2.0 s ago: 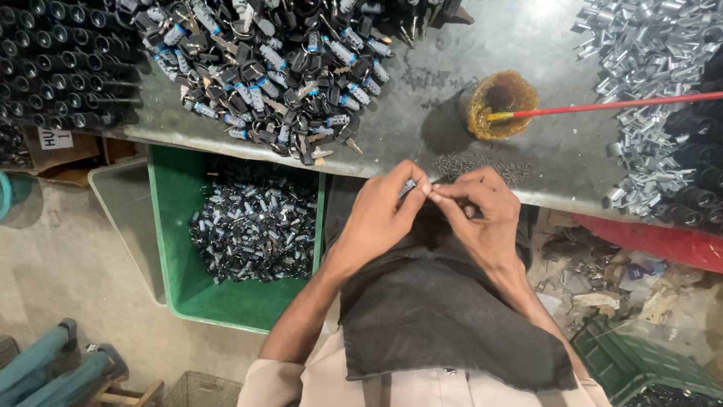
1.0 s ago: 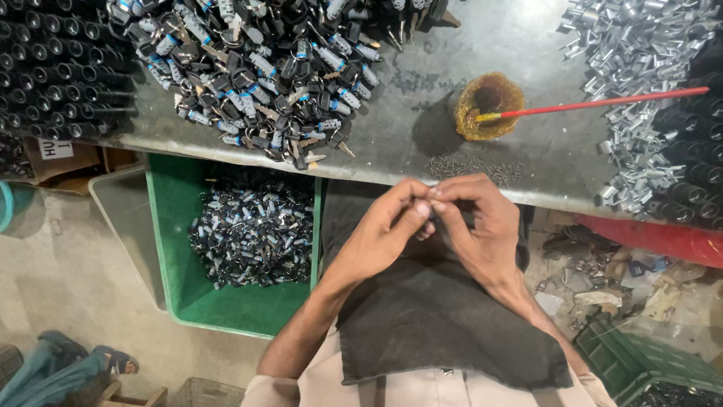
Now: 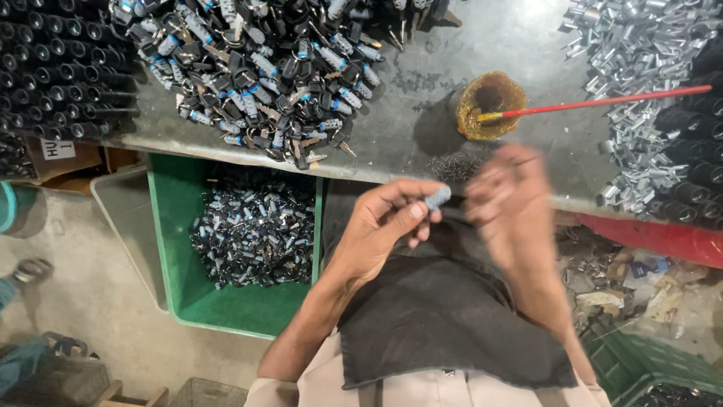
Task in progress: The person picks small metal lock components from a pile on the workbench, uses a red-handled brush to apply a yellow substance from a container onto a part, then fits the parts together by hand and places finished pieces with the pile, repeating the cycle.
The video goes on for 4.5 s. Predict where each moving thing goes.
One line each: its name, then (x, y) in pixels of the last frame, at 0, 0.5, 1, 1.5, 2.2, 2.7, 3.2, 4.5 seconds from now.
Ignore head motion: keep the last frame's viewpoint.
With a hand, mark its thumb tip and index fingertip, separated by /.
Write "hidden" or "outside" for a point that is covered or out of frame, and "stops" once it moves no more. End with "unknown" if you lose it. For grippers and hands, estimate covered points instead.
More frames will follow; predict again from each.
red-handled brush: (594, 103) (589, 147) (586, 115) (586, 115) (586, 115) (586, 115) (586, 115) (580, 151)
grey lock cylinder with keys: (433, 201) (444, 143) (395, 230) hidden hidden hidden hidden hidden
grey lock cylinder with keys: hidden hidden hidden hidden (384, 132) (402, 196) (424, 196) (446, 148)
left hand: (419, 206)/(434, 192) (429, 144)/(443, 141) (391, 235)/(407, 220) (343, 135)/(347, 117) (389, 150)/(381, 130) (394, 192)/(417, 192) (416, 206)/(424, 189) (428, 148)/(443, 145)
right hand: (487, 188)/(507, 149) (599, 142)/(591, 142) (499, 181)/(498, 162) (427, 195)/(419, 172) (456, 194)/(459, 199) (442, 199)/(449, 193) (435, 206)/(445, 202) (591, 154)/(589, 154)

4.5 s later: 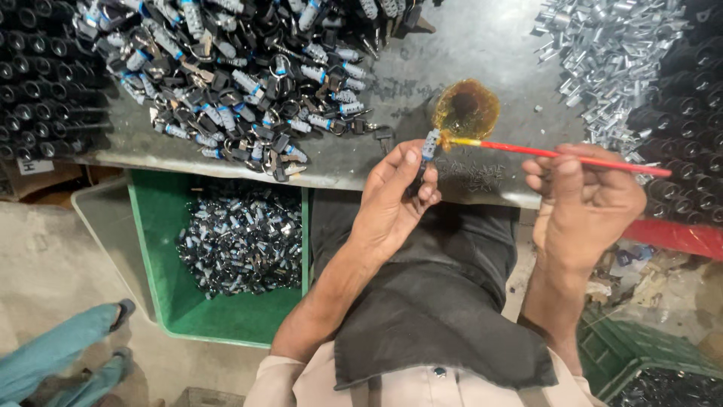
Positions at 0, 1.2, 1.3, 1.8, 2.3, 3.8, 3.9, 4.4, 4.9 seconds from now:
red-handled brush: (556, 156) (546, 141) stops
grey lock cylinder with keys: hidden hidden hidden (312, 123) (407, 197) (340, 229) hidden hidden hidden
grey lock cylinder with keys: hidden hidden hidden (337, 144) (337, 144) (337, 144) (337, 144) (325, 141) (375, 181)
left hand: (410, 153)/(425, 150) (366, 128)/(359, 108) (366, 127)/(360, 109) (320, 126)/(325, 114) (399, 203)/(407, 190) (337, 246)/(343, 233) (290, 229)/(289, 204) (327, 151)/(319, 139) (368, 181)/(391, 185)
right hand: (570, 155)/(567, 154) (396, 199)/(393, 178) (396, 199)/(395, 188) (428, 203)/(438, 204) (416, 207)/(424, 199) (480, 189)/(477, 172) (441, 199)/(438, 180) (396, 185)/(403, 157) (418, 201)/(417, 192)

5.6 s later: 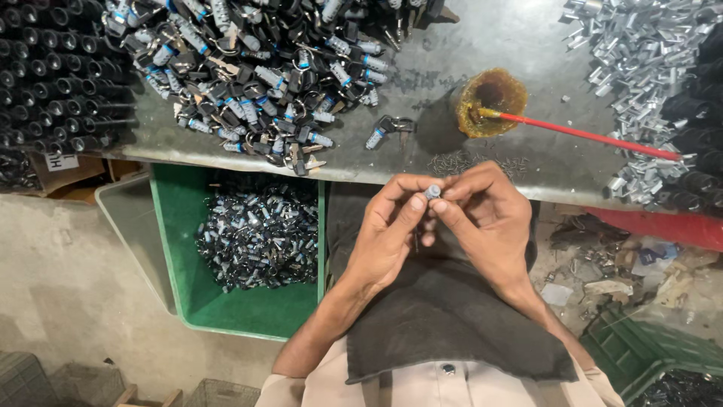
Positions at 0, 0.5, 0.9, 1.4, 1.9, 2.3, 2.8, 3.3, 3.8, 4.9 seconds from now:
red-handled brush: (580, 133) (580, 133) (580, 133) (580, 133) (580, 133) (580, 133) (586, 154) (597, 161) (615, 134) (574, 126)
grey lock cylinder with keys: (433, 194) (388, 174) (383, 181) (412, 187) (426, 192) (439, 197) (446, 141) (448, 154) (437, 171) hidden
left hand: (420, 198)/(435, 190) (383, 175)/(399, 162) (377, 187)/(386, 175) (406, 193)/(412, 177) (418, 200)/(426, 187) (423, 206)/(434, 189) (429, 145)/(443, 139) (430, 157)/(444, 149) (419, 176)/(429, 166) (374, 144)/(355, 120)
right hand: (441, 206)/(454, 194) (446, 195)/(452, 160) (407, 170)/(433, 123) (434, 197)/(441, 189) (440, 200)/(447, 191) (487, 193)/(512, 156) (610, 153)/(604, 152) (628, 157)/(622, 153) (619, 124)/(615, 121) (410, 193)/(403, 160)

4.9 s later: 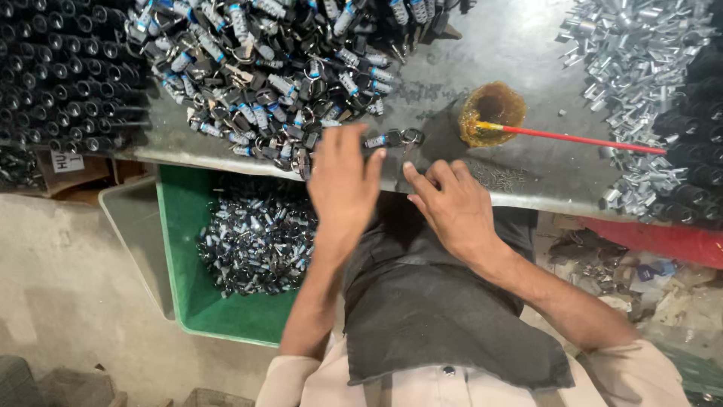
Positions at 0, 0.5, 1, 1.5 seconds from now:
grey lock cylinder with keys: (381, 140) (407, 187) (408, 209) (401, 211)
left hand: (378, 152)/(361, 129) (407, 180)/(415, 182) (425, 213)/(423, 211) (423, 218)/(417, 214)
right hand: (412, 201)/(405, 168) (443, 210)/(450, 201) (432, 221)/(435, 211) (433, 220)/(436, 210)

